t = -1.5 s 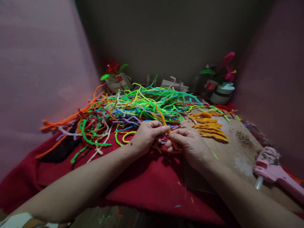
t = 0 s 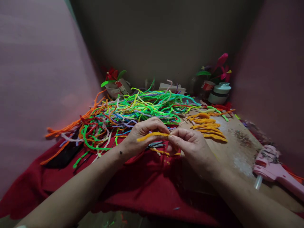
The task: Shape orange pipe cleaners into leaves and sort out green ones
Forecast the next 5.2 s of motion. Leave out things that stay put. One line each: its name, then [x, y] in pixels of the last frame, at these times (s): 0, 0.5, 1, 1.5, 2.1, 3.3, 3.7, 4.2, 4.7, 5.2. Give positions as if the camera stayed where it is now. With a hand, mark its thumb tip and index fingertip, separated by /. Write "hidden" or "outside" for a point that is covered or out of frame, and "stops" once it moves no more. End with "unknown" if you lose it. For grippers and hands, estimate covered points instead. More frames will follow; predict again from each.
orange pipe cleaner leaf: [164, 135] [165, 132] [167, 131] [166, 135] [164, 142] [165, 147] [174, 129] [176, 131] [176, 131] [174, 132]
left hand: [167, 137]/[169, 136] [167, 137]/[162, 142] [164, 133]/[165, 135] [166, 136]/[165, 140] [167, 135]/[167, 141] [167, 133]/[164, 140] [175, 140]/[170, 146] [175, 143]/[171, 146] [171, 144]/[177, 144] [169, 140]/[174, 140]
right hand: [168, 136]/[169, 145] [168, 142]/[166, 148] [167, 136]/[170, 143] [170, 137]/[165, 131] [165, 138]/[169, 144] [161, 142]/[163, 148] [170, 132]/[171, 133] [172, 132]/[176, 135] [174, 133]/[176, 134] [174, 140]/[175, 138]

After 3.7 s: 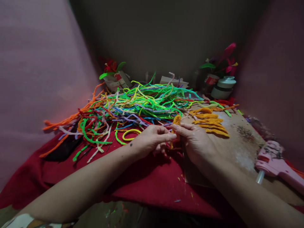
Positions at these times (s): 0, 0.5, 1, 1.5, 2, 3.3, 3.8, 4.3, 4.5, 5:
orange pipe cleaner leaf: [177, 123] [179, 125] [178, 125] [176, 126] [177, 128] [173, 131] [176, 124] [176, 127] [175, 129] [173, 131]
left hand: [177, 135]/[171, 141] [177, 137]/[173, 140] [173, 138]/[179, 138] [172, 134]/[176, 134] [172, 136]/[175, 135] [166, 140]/[169, 135] [174, 135]/[171, 127] [170, 133]/[175, 136] [168, 135]/[170, 138] [168, 142]/[170, 144]
right hand: [172, 126]/[173, 127] [174, 126]/[179, 129] [176, 128]/[179, 128] [176, 134]/[177, 132] [175, 138]/[173, 134] [171, 142]/[170, 132] [175, 128]/[177, 126] [174, 132]/[176, 131] [172, 135]/[175, 133] [170, 138]/[171, 137]

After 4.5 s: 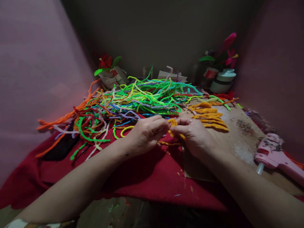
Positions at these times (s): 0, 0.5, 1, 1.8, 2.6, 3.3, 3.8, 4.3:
left hand: [166, 131]/[169, 133] [166, 138]/[168, 140] [171, 129]/[165, 119] [172, 136]/[168, 131] [174, 140]/[174, 139] [174, 134]/[170, 135] [168, 124]/[165, 124] [167, 128]/[166, 127]
right hand: [170, 131]/[173, 128] [168, 134]/[169, 132] [169, 127]/[169, 126] [170, 126]/[169, 126] [170, 124]/[173, 126] [170, 125]/[171, 125] [166, 129]/[169, 134] [173, 122]/[175, 126]

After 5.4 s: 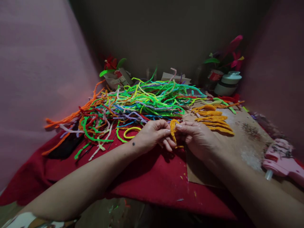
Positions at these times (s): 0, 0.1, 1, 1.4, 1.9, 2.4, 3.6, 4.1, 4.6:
orange pipe cleaner leaf: [173, 129] [174, 129] [175, 134] [176, 133] [175, 122] [169, 125] [172, 130] [171, 128] [172, 138]
left hand: [174, 132]/[171, 133] [175, 132]/[172, 134] [173, 140]/[170, 143] [175, 139]/[174, 143] [175, 132]/[173, 137] [172, 126]/[171, 130] [173, 124]/[169, 130] [171, 130]/[172, 129] [170, 126]/[169, 132]
right hand: [176, 127]/[179, 130] [176, 129]/[179, 132] [176, 123]/[177, 127] [177, 122]/[179, 127] [173, 125]/[172, 128] [168, 131]/[166, 136] [171, 132]/[171, 137] [166, 135]/[166, 140] [166, 134]/[169, 143]

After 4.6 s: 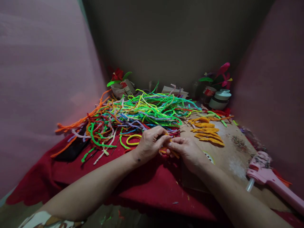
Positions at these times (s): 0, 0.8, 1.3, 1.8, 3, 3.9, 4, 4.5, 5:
orange pipe cleaner leaf: [170, 147] [170, 140] stops
right hand: [165, 143]/[168, 151] [167, 142]/[171, 152] [167, 143]/[170, 151] [166, 146]/[169, 152] [166, 147]/[171, 154] [170, 147]/[171, 152] stops

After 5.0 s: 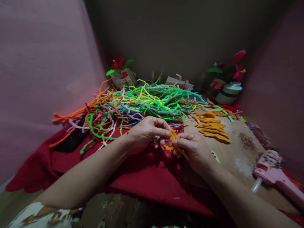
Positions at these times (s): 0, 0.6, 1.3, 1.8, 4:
red-handled scissors: [153, 140] [152, 139] [151, 139] [143, 132] [143, 138]
left hand: [172, 135]/[171, 133] [175, 129]/[173, 136] [143, 141]/[142, 141] [131, 134]/[141, 127] [134, 142]/[141, 138]
right hand: [173, 144]/[175, 149] [174, 142]/[176, 147] [177, 142]/[177, 147] [180, 145]/[179, 150] [177, 147]/[181, 151]

